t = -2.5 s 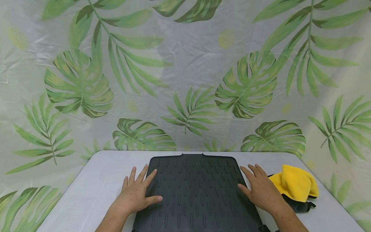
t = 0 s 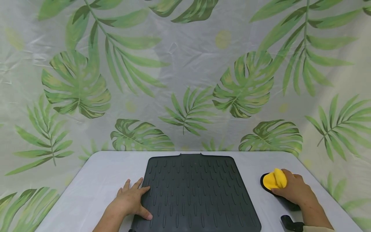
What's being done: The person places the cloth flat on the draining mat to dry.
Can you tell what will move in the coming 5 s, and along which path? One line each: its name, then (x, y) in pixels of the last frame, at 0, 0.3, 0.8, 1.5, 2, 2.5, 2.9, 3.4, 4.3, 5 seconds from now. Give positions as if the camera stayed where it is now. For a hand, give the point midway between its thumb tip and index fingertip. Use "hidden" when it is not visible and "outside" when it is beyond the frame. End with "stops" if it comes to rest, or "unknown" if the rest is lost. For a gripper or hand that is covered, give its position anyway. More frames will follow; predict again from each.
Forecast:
yellow cloth with black trim: (277, 182) (275, 182) (273, 173) (276, 160) (271, 158) (260, 158) (256, 158) (250, 159) (235, 163) (223, 169)
right hand: (278, 179) (277, 178) (277, 169) (280, 156) (274, 154) (264, 153) (258, 153) (252, 154) (238, 160) (226, 167)

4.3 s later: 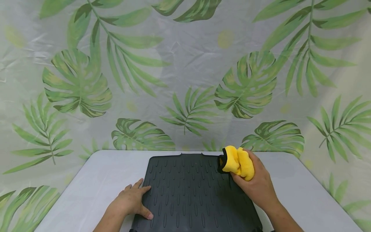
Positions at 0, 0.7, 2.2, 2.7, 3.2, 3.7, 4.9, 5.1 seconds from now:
yellow cloth with black trim: (237, 164) (225, 170) (206, 185) (199, 190) (199, 190) (199, 190) (196, 190) (195, 190)
right hand: (240, 161) (228, 168) (209, 181) (211, 179) (219, 170) (225, 186) (212, 204) (207, 207)

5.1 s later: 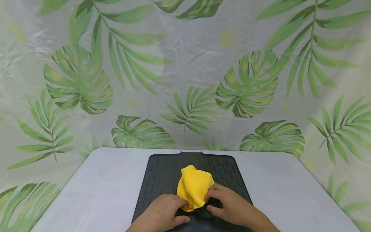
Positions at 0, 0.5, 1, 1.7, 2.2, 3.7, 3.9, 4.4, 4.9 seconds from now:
left hand: (192, 214) (191, 210) (187, 200) (187, 213) (179, 198) (168, 205) (171, 198) (170, 183) (168, 185)
right hand: (207, 206) (202, 206) (211, 197) (214, 189) (219, 189) (223, 179) (223, 180) (224, 177) (219, 181)

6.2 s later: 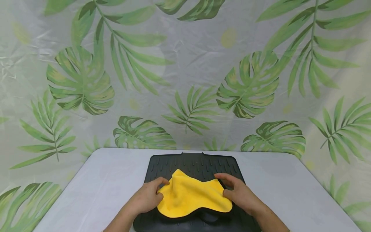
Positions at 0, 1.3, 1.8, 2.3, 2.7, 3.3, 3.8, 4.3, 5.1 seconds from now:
left hand: (169, 188) (169, 186) (169, 173) (163, 173) (167, 181) (165, 179) (168, 181) (169, 176) (168, 175)
right hand: (220, 183) (225, 179) (224, 182) (229, 173) (229, 174) (232, 172) (229, 180) (229, 176) (227, 170)

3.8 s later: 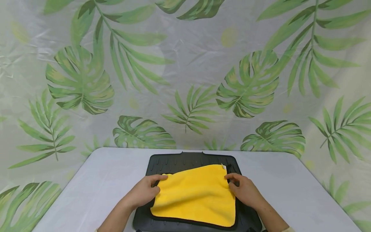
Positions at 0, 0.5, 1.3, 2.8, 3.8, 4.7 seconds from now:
yellow cloth with black trim: (195, 196) (194, 195) (194, 193) (192, 188) (194, 191) (193, 188)
left hand: (168, 181) (168, 175) (168, 174) (161, 188) (168, 161) (159, 192)
right hand: (228, 179) (229, 175) (227, 170) (228, 188) (221, 161) (229, 190)

